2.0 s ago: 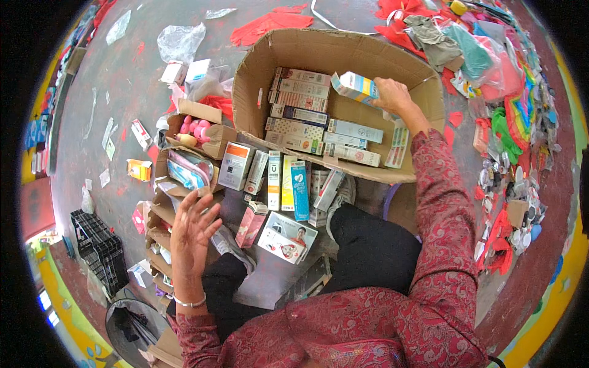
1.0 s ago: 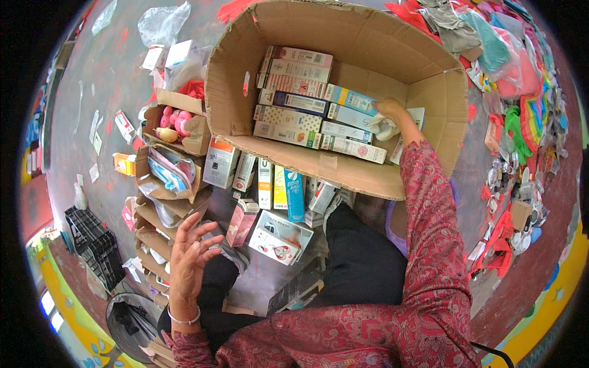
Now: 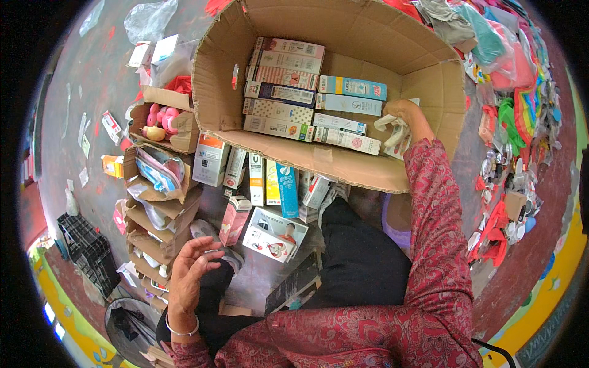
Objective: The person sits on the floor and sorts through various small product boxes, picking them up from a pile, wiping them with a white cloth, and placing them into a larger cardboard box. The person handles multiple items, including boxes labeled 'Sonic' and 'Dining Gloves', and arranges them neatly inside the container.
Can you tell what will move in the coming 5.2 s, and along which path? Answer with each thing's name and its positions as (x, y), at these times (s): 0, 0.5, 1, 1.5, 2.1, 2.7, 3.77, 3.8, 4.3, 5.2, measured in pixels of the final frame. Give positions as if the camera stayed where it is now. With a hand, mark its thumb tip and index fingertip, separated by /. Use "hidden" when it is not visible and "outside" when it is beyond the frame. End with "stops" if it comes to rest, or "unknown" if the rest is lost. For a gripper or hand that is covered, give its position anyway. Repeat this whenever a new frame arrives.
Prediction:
white wiping cloth: (394, 132) (377, 119) (361, 81) (153, 247) hidden hidden hidden hidden hidden hidden
navy and white SCM carton: (280, 94) (280, 94) (280, 94) (280, 94) (280, 94) (280, 94) (280, 94) (280, 94) (276, 90) (268, 88)
left hand: (205, 256)/(208, 238) (210, 255)/(215, 240) (211, 265)/(223, 263) (111, 268)/(140, 232) (116, 286)/(122, 251) (149, 261)/(158, 236) (168, 252)/(180, 237) (168, 252)/(180, 237) (173, 251)/(185, 239) (185, 247)/(195, 236)
right hand: (385, 117)/(386, 121) (360, 103)/(355, 90) (351, 54)/(351, 56) (112, 256)/(115, 218) (116, 162)/(133, 142) (329, 78)/(333, 75) (306, 100)/(302, 83) (305, 101)/(301, 83) (311, 98)/(308, 84) (292, 99)/(291, 81)

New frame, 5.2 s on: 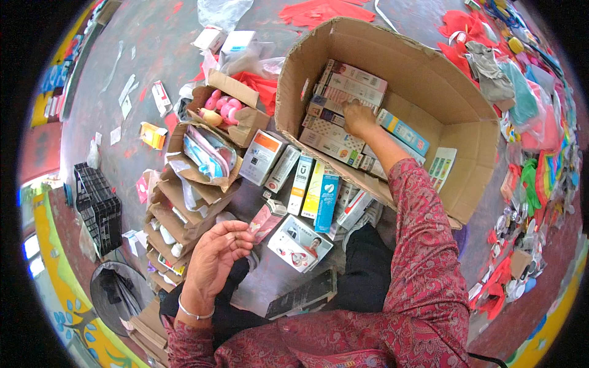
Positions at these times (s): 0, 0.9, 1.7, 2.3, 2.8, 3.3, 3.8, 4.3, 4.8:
white wiping cloth: hidden (290, 170) (267, 203) (284, 259) (278, 258) (274, 264) (275, 266) (278, 272) (274, 273)
navy and white SCM carton: (329, 109) (165, 260) (161, 258) (185, 273) (184, 260) (175, 268) (177, 265) (167, 260) (169, 259)
left hand: (232, 234)/(243, 226) (225, 258)/(182, 181) (215, 239)/(182, 205) (161, 195)/(188, 191) (174, 210)/(205, 188) (175, 215)/(197, 190) (172, 214)/(196, 193) (159, 210)/(184, 192) (161, 209)/(186, 191)
right hand: (346, 125)/(349, 107) (283, 198)/(266, 160) (257, 223)/(233, 189) (238, 252)/(243, 237) (237, 249)/(245, 227) (236, 255)/(235, 230) (237, 254)/(232, 230) (241, 267)/(226, 229) (239, 268)/(225, 233)

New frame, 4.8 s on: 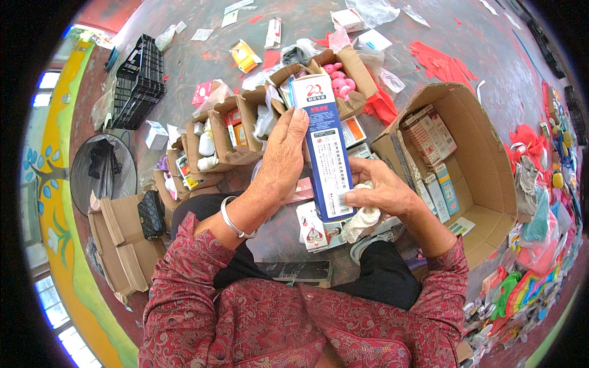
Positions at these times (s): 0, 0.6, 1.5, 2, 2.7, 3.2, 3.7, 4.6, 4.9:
white wiping cloth: (362, 220) (343, 210) (345, 211) (345, 210) (341, 210) (340, 209) (340, 210) (347, 202) (360, 199)
navy and white SCM carton: (325, 147) (328, 138) (330, 137) (330, 138) (327, 139) (326, 139) (325, 139) (324, 144) (329, 148)
left hand: (297, 109)/(320, 114) (301, 113)/(328, 113) (307, 115)/(321, 105) (323, 136)/(320, 104) (322, 137)/(319, 108) (327, 135)/(327, 116) (328, 136)/(327, 115) (336, 147)/(322, 114) (338, 147)/(333, 114)
right hand: (346, 198)/(326, 168) (328, 200)/(347, 157) (330, 205)/(351, 163) (327, 204)/(351, 164) (328, 206)/(346, 163) (326, 207)/(346, 168) (322, 207)/(349, 175) (338, 182)/(348, 158) (345, 183)/(345, 166)

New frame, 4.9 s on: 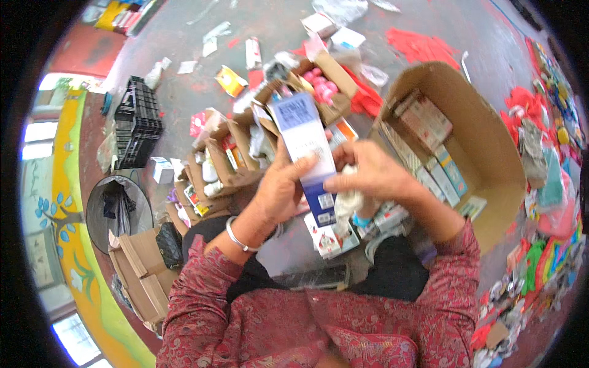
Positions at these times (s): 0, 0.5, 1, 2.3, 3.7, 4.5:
white wiping cloth: (348, 200) (365, 164) (348, 153) hidden hidden (383, 198)
navy and white SCM carton: (308, 156) (302, 152) (301, 162) (421, 124) (404, 133) hidden
left hand: (314, 154)/(307, 123) (288, 137)/(306, 139) (280, 140)/(305, 140) (307, 153)/(313, 141) (312, 171)/(318, 166) (248, 141)/(258, 123)
right hand: (328, 186)/(329, 170) (362, 124)/(360, 142) (352, 145)/(359, 141) (436, 151)/(444, 140) (406, 159)/(409, 150) (348, 181)/(361, 171)

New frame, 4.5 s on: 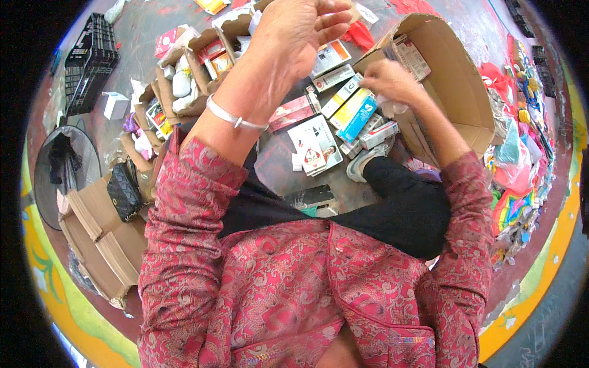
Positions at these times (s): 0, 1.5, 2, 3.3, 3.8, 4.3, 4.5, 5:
white wiping cloth: (391, 105) (353, 126) (384, 100) (436, 45) (430, 67) (400, 85) (390, 90) (377, 119)
turquoise M&G Bling box: (358, 119) (345, 101) (349, 53) (376, 131) (334, 66) (314, 63) (332, 58) (325, 37)
left hand: (328, 1)/outside (320, 19)/(331, 13) (309, 8)/(328, 27) (366, 86)/(380, 97) (308, 20)/(364, 54) (287, 19)/(358, 48) (308, 23)/(346, 35) (283, 8)/(335, 15)
right hand: (361, 83)/(369, 80) (343, 107)/(344, 104) (356, 66)/(345, 51) (457, 17)/(441, 18) (450, 33)/(440, 33) (419, 20)/(396, 30) (384, 23)/(360, 32) (337, 74)/(335, 48)

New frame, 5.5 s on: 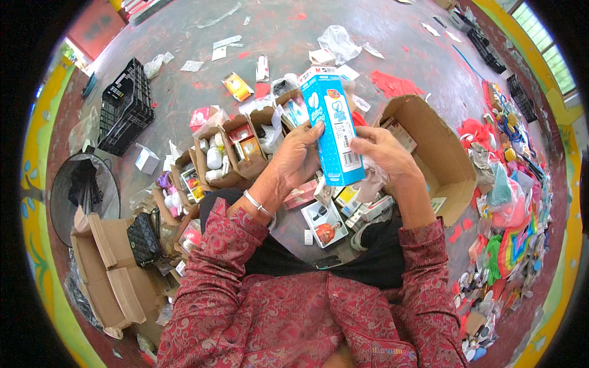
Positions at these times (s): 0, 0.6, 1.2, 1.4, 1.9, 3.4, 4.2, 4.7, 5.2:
white wiping cloth: (372, 179) (365, 165) (348, 183) (327, 194) (320, 196) (319, 198) (328, 197) (317, 142) (412, 134)
turquoise M&G Bling box: (332, 127) (309, 106) (303, 100) (305, 107) (306, 109) (314, 110) (318, 109) (349, 129) (347, 162)
left hand: (321, 119)/(334, 110) (321, 118)/(310, 94) (282, 97)/(313, 91) (272, 94)/(323, 100) (277, 96)/(321, 106) (286, 96)/(325, 101) (290, 95)/(329, 104) (339, 137)/(344, 119) (336, 141)/(356, 157)
right hand: (351, 139)/(342, 132) (362, 127)/(355, 122) (338, 149)/(335, 144) (318, 165)/(321, 162) (310, 175)/(317, 164) (311, 174)/(311, 160) (317, 174)/(317, 161) (326, 172)/(319, 158) (427, 100)/(425, 100)

